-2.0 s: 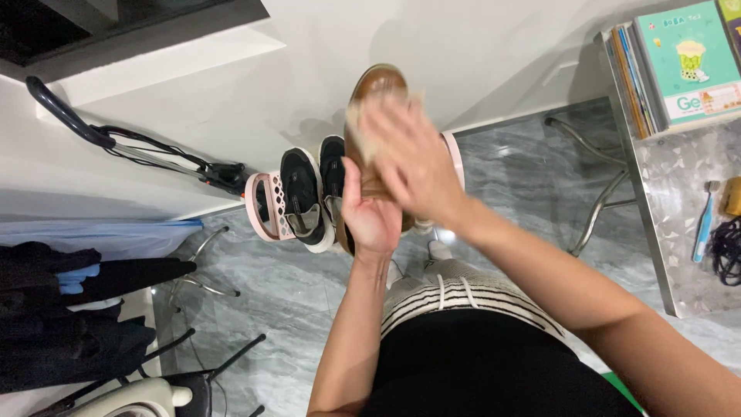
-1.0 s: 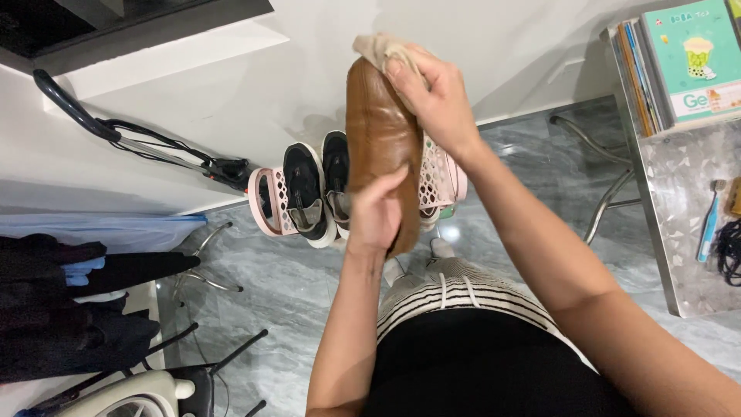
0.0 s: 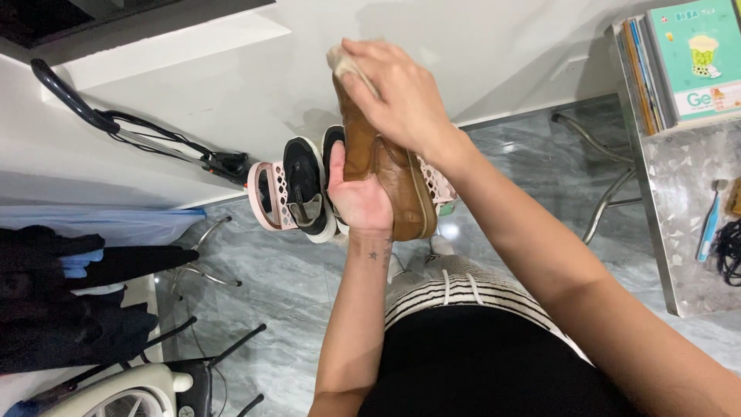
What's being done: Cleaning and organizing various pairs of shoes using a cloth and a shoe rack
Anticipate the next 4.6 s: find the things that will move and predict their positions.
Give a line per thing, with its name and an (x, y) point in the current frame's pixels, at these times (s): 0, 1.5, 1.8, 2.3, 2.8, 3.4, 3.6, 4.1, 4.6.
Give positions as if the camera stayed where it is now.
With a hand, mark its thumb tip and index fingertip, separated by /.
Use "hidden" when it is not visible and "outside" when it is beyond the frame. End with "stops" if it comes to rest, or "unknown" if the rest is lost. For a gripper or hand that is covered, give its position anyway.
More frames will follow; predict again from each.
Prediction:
brown leather loafer: (382, 156) (362, 130) (388, 157) (368, 142) (374, 143) (374, 142) (385, 147) (384, 149) (379, 159)
beige cleaning cloth: (350, 70) (383, 135) (365, 71) (385, 132) (405, 149) (393, 154) (410, 86) (412, 96) (407, 79)
left hand: (337, 145)/(357, 118) (328, 146)/(363, 119) (349, 154)/(369, 132) (338, 152)/(361, 126) (343, 157)/(369, 131) (340, 153)/(372, 128) (358, 147)/(391, 120) (356, 152)/(386, 121) (399, 174)/(399, 144)
right hand: (348, 81)/(339, 56) (385, 172)/(372, 139) (370, 90)/(352, 64) (385, 164)/(377, 129) (390, 180)/(384, 143) (383, 187)/(370, 151) (394, 122)/(383, 83) (396, 142)/(387, 96) (405, 109)/(385, 66)

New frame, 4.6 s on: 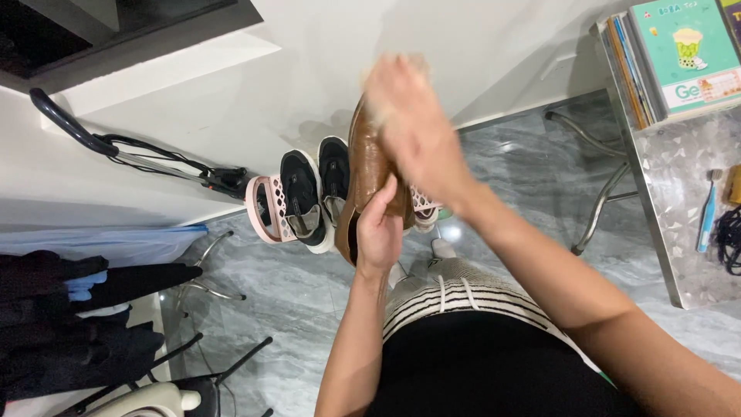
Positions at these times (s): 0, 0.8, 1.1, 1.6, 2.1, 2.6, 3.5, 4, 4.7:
brown leather loafer: (370, 168) (363, 198) (375, 193) (358, 190) (361, 202) (364, 202) (374, 171) (371, 169) (363, 188)
beige cleaning cloth: (391, 90) (416, 144) (367, 192) (396, 186) (376, 192) (386, 176) (397, 139) (403, 110) (402, 131)
left hand: (391, 182)/(390, 152) (397, 202)/(396, 208) (388, 211)/(390, 208) (425, 214)/(406, 233) (403, 219)/(401, 227) (411, 218)/(402, 240) (347, 161)/(387, 127) (368, 158)/(399, 130) (414, 210)/(415, 225)
right hand: (391, 120)/(369, 79) (422, 167)/(387, 158) (392, 226)/(352, 219) (404, 197)/(366, 184) (393, 210)/(354, 194) (403, 199)/(365, 186) (398, 167)/(372, 125) (402, 128)/(378, 83) (409, 161)/(365, 137)

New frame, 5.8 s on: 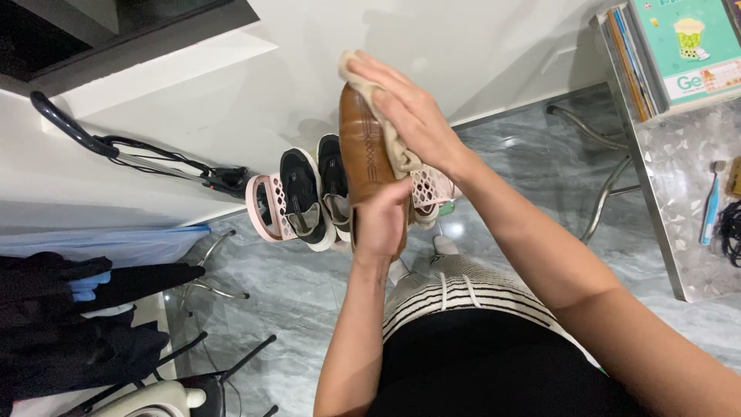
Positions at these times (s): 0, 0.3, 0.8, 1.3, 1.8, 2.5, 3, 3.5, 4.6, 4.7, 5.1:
brown leather loafer: (369, 156) (369, 171) (354, 156) (324, 131) (321, 144) (357, 168) (325, 144) (356, 161) (313, 143) (309, 136) (293, 140)
beige cleaning cloth: (380, 110) (359, 115) (354, 110) (365, 176) (357, 164) (356, 124) (354, 144) (353, 119) (371, 194) (363, 180) (362, 187)
left hand: (402, 175)/(388, 137) (324, 164)/(363, 121) (303, 152)/(334, 123) (281, 155)/(314, 115) (287, 162)/(319, 118) (319, 172)/(344, 138) (294, 164)/(329, 124) (325, 167)/(353, 131) (268, 157)/(296, 122) (271, 156)/(304, 115) (262, 152)/(282, 120)
right hand: (376, 91)/(349, 63) (341, 130)/(317, 101) (346, 88)/(310, 59) (363, 199)/(329, 164) (351, 174)/(320, 135) (332, 118)/(307, 67) (355, 190)/(321, 145) (338, 114)/(309, 83) (377, 234)/(347, 200) (363, 204)/(332, 166) (368, 232)/(339, 196)

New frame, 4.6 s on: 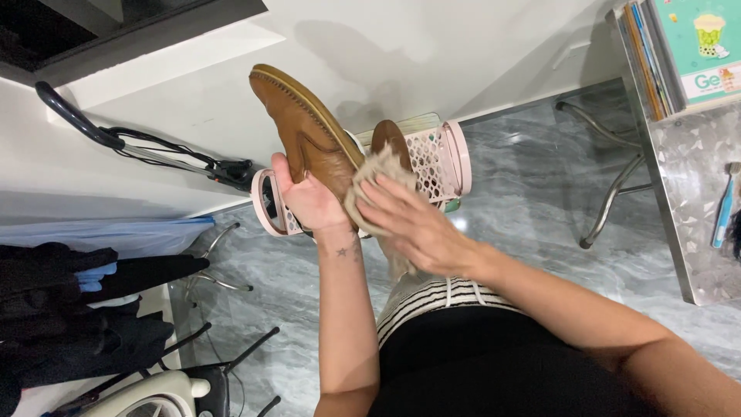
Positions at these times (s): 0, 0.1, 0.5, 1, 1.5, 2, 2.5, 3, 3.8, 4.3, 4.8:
brown leather loafer: (321, 141) (316, 134) (301, 138) (362, 157) (368, 150) (373, 162) (364, 194) (377, 200) (370, 195) (380, 186) (358, 166)
beige cleaning cloth: (380, 195) (372, 181) (371, 188) (379, 139) (401, 127) (395, 145) (418, 132) (399, 170) (430, 145) (451, 175) (415, 190)
left hand: (276, 155)/(303, 120) (278, 154)/(312, 113) (269, 150)/(290, 118) (330, 163)/(363, 126) (330, 165)/(373, 124) (364, 166)/(397, 143) (406, 202)/(401, 191) (411, 220)/(410, 210) (398, 223)/(398, 209) (343, 168)/(356, 158) (373, 172)/(329, 150)
right hand: (386, 235)/(356, 201) (373, 205)/(341, 166) (377, 234)/(349, 197) (372, 122)/(349, 71) (394, 162)/(367, 109) (390, 172)/(353, 144) (426, 160)/(383, 150) (411, 214)/(375, 203) (430, 167)/(396, 150) (456, 167)/(442, 142) (421, 204)/(400, 178)

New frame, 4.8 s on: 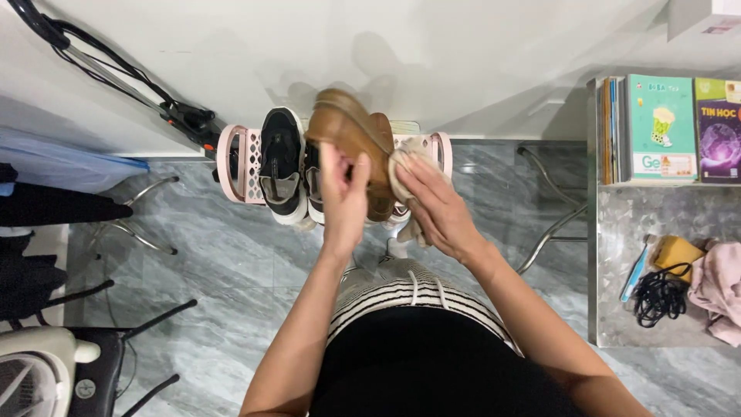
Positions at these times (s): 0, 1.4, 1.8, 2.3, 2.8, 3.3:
brown leather loafer: (357, 145) (414, 187) (427, 158) (417, 167) stops
beige cleaning cloth: (409, 185) (494, 206) (455, 246) (421, 238) (416, 241) (424, 267)
left hand: (370, 156)/(329, 120) (460, 230)/(447, 221) (421, 228)/(430, 225) (395, 213)/(373, 182) (389, 203)/(358, 201) (362, 234)/(354, 234)
right hand: (410, 201)/(397, 169) (489, 179)/(477, 176) (423, 201)/(434, 202) (420, 209)/(424, 208) (406, 212)/(416, 208) (406, 244)/(405, 251)

